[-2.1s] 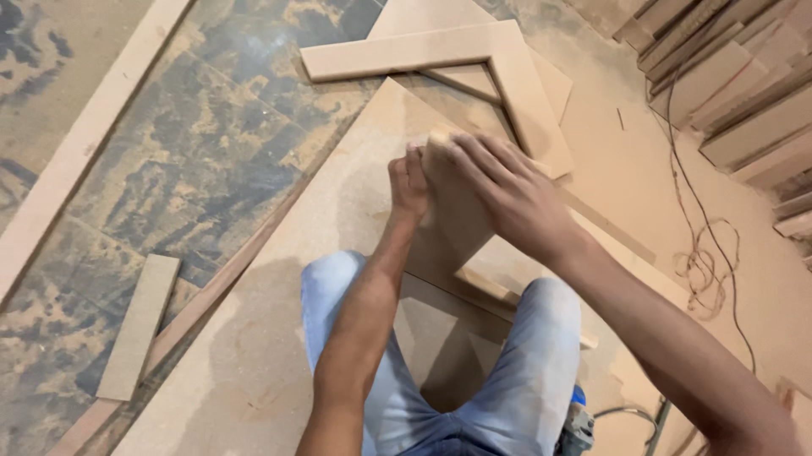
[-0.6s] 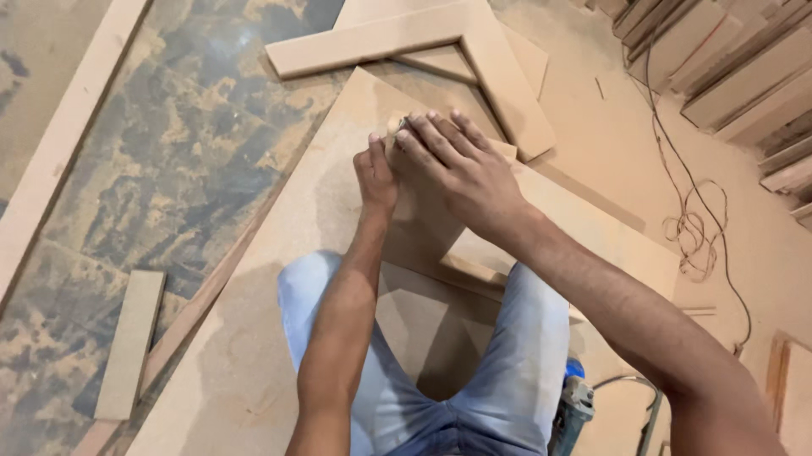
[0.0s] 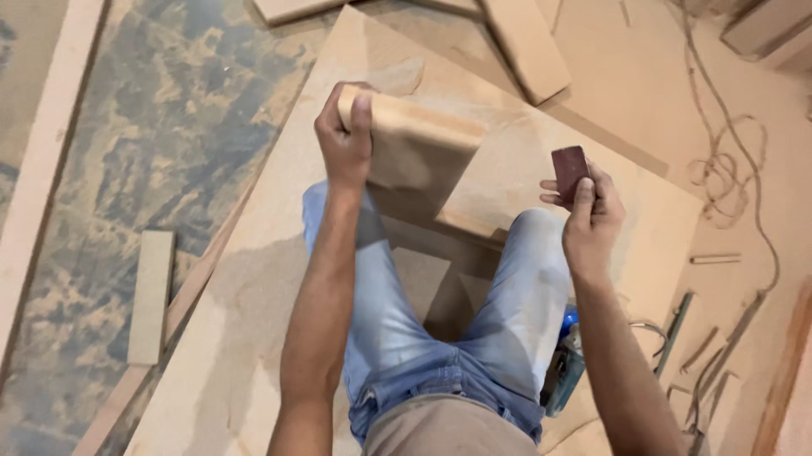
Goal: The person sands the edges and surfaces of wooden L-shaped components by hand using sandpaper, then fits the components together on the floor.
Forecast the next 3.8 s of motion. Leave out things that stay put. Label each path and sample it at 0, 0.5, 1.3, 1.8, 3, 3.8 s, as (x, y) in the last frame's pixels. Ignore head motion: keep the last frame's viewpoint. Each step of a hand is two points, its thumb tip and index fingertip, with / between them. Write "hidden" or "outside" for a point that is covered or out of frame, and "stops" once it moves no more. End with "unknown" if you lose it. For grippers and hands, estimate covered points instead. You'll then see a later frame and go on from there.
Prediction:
L-shaped wooden board: (412, 171) (431, 173) (462, 289) (560, 226) (599, 237) (607, 225)
dark red sandpaper piece: (571, 171) (533, 167) (425, 210) (569, 284) (593, 254) (624, 283)
left hand: (361, 92)/(371, 91) (378, 68)/(382, 97) (414, 235)/(448, 243) (487, 247)/(508, 248) (534, 237)/(568, 254) (560, 260)/(590, 207)
right hand: (585, 177)/(577, 156) (529, 172)/(527, 165) (432, 203)/(432, 191) (578, 299)/(578, 272) (572, 305)/(610, 257) (612, 310)/(643, 275)

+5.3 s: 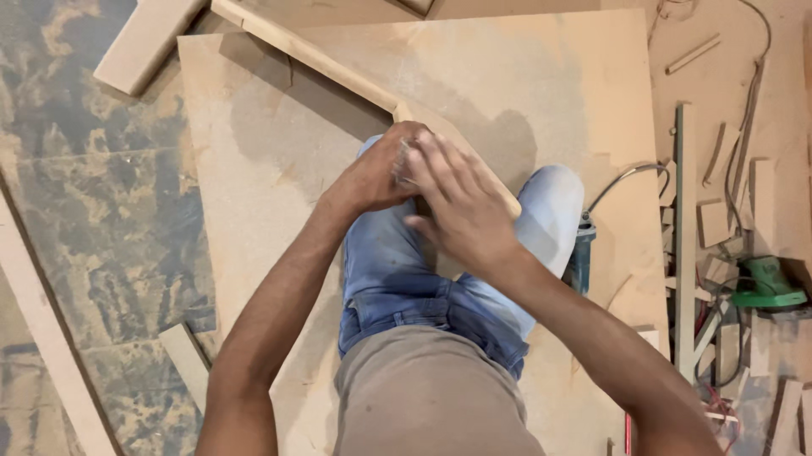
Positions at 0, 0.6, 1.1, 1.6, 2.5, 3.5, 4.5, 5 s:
dark red sandpaper piece: (405, 162) (399, 155) (437, 167) (467, 177) (434, 172) (479, 175) (467, 152) (423, 151)
left hand: (428, 186)/(426, 132) (424, 179)/(421, 127) (421, 186)/(425, 134) (421, 188)/(424, 136) (423, 185)/(425, 139) (423, 186)/(416, 130) (419, 166)/(418, 121) (424, 173)/(419, 123)
right hand: (426, 230)/(434, 156) (424, 218)/(433, 149) (432, 228)/(436, 157) (449, 232)/(452, 163) (435, 230)/(447, 159) (445, 224)/(460, 157) (436, 199)/(442, 139) (425, 218)/(442, 142)

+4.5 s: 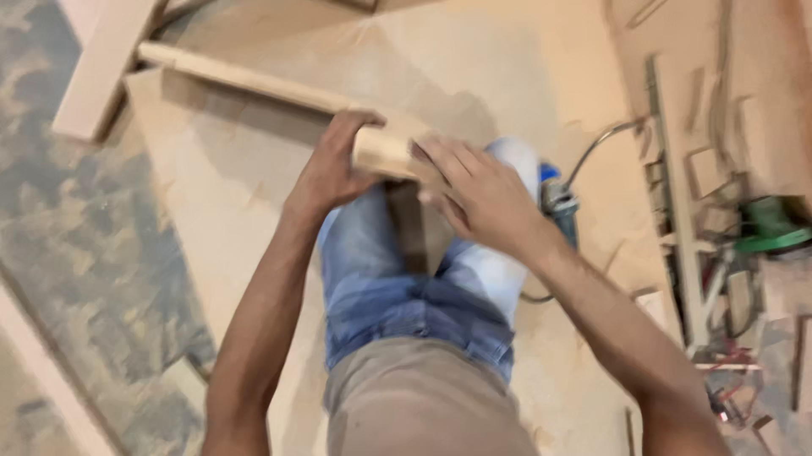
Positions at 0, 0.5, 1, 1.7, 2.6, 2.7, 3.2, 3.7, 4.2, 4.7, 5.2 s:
L-shaped wooden board: (396, 127) (386, 127) (340, 116) (381, 136) (330, 129) (375, 151) (388, 142) (396, 145) (411, 124) (432, 134) (423, 158)
dark red sandpaper piece: (420, 152) (378, 157) (346, 152) (362, 164) (346, 159) (422, 167) (372, 173) (496, 225) (457, 238) (457, 180) (457, 180)
left hand: (385, 172)/(375, 128) (390, 178)/(375, 130) (387, 176)/(378, 128) (386, 183)/(372, 136) (389, 179)/(372, 139) (386, 185)/(368, 142) (391, 188)/(375, 142) (391, 187)/(375, 138) (405, 223)/(406, 183) (404, 160)/(411, 117) (407, 214)/(422, 198)
right hand: (398, 203)/(392, 143) (393, 223)/(394, 146) (371, 222)/(378, 144) (399, 202)/(396, 152) (389, 220)/(381, 152) (404, 225)/(403, 149) (403, 224)/(405, 165) (517, 204)/(510, 185) (499, 186)/(464, 190) (453, 184)/(447, 174) (463, 186)/(460, 170)

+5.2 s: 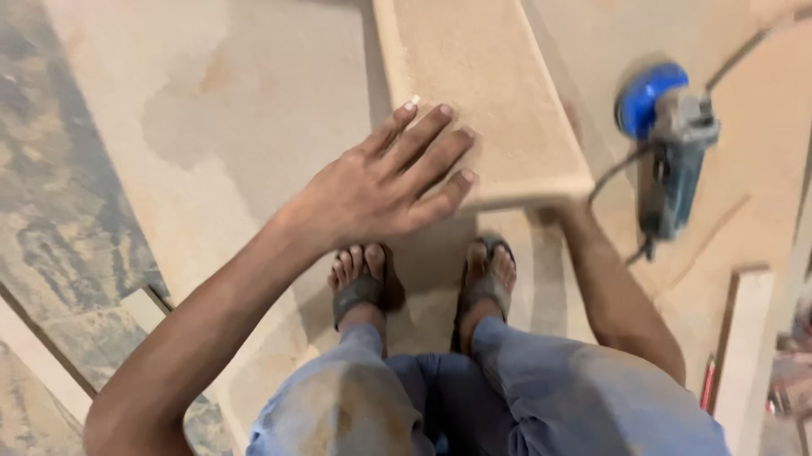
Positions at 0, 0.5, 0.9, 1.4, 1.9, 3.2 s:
L-shaped wooden board: (467, 76) (446, 99) (438, 76) (418, 58) (417, 53) outside
left hand: (430, 184)/(461, 164) (399, 176)/(379, 109) (420, 185)/(425, 140) (400, 128)/(385, 77) (409, 146)/(374, 114) outside/(132, 12)
right hand: (517, 126)/(518, 99) (531, 152)/(540, 126) (435, 196)/(445, 154) (454, 144)/(483, 103) (457, 129)/(485, 116) outside/(572, 23)

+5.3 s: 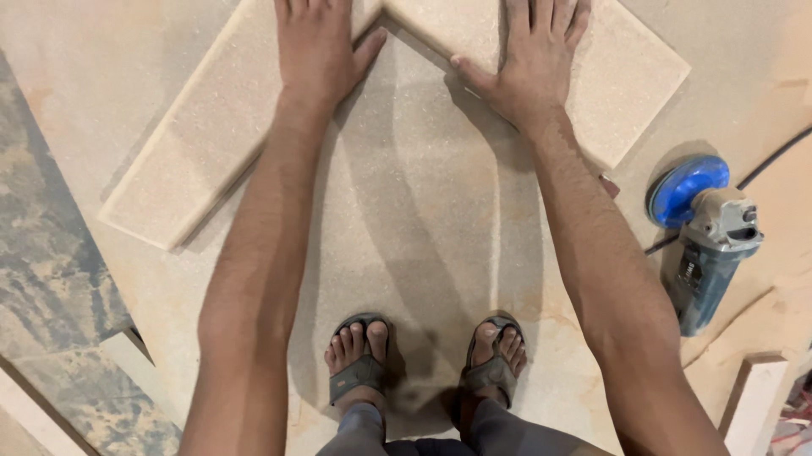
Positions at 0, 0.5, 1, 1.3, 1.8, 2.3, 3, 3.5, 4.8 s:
L-shaped wooden board: (450, 19) (461, 32) (467, 35) (453, 26) (363, 68) (381, 75) (369, 101) (355, 102) (366, 100)
dark red sandpaper piece: (610, 187) (610, 187) (610, 187) (610, 187) (623, 240) (617, 259) (348, 163) (348, 163) (353, 171)
right hand: (463, 63)/outside (461, 63)/outside (465, 63)/outside (487, 84)/(547, 9) (620, 230)/(654, 203) (599, 235)/(606, 174) (335, 169)/(370, 142) (357, 165)/(365, 132) (358, 166)/(370, 145)

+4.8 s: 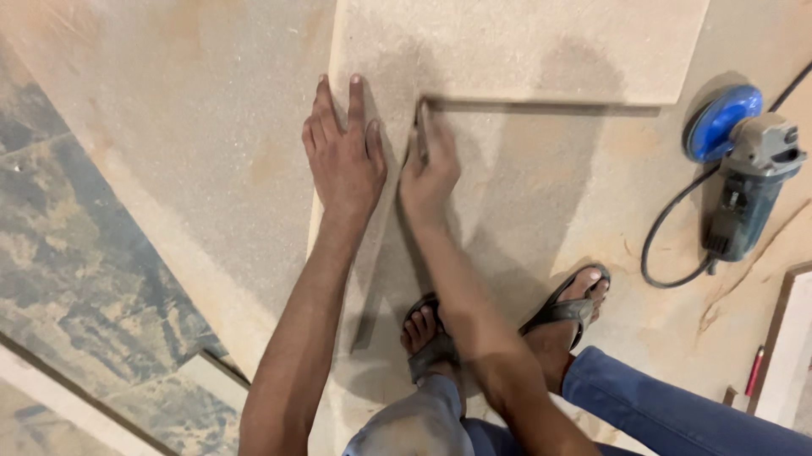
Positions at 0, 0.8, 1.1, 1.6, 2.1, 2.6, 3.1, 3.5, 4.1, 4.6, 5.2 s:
L-shaped wooden board: (412, 66) (409, 61) (411, 61) (410, 56) (407, 50) (409, 51) (411, 53) (407, 50) (406, 60) (405, 52) (393, 59)
dark red sandpaper piece: (421, 132) (419, 139) (427, 126) (412, 121) (407, 112) (405, 133) (418, 134) (417, 133) (419, 119) (424, 125) (400, 119)
right hand: (414, 132)/(421, 110) (414, 129)/(420, 109) (418, 123)/(423, 104) (407, 137)/(423, 99) (411, 141)/(416, 91) (406, 143)/(411, 96) (417, 127)/(421, 98) (412, 130)/(417, 109) (422, 126)/(418, 105) (418, 122)/(417, 110) (403, 133)/(412, 105)

